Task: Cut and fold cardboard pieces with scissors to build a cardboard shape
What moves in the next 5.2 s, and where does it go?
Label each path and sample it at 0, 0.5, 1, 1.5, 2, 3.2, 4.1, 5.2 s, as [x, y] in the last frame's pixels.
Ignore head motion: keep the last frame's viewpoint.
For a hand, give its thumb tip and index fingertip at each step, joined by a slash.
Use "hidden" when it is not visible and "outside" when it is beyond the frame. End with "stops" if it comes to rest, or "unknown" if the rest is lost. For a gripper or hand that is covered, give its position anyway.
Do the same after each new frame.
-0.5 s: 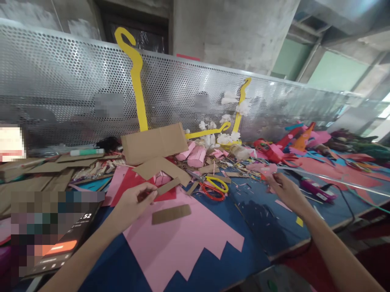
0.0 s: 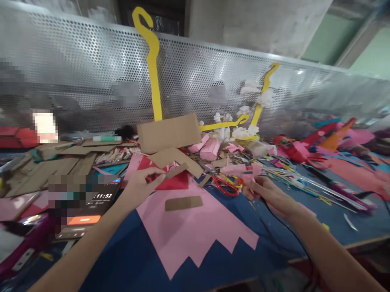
pink hot glue gun: [243, 173] [191, 186] [184, 189] [184, 189] [184, 189] [184, 189] [189, 189] [196, 187]
brown cardboard strip: [175, 172] [161, 163] stops
left hand: [165, 177]/[166, 178] [153, 168]/[148, 176] [152, 168]/[147, 173] stops
right hand: [245, 180]/[252, 196] [195, 189]/[213, 193] [186, 192]/[202, 198] [185, 192]/[202, 197] [186, 192]/[203, 197] [186, 193]/[202, 198] [192, 191]/[207, 197] [199, 191]/[214, 197]

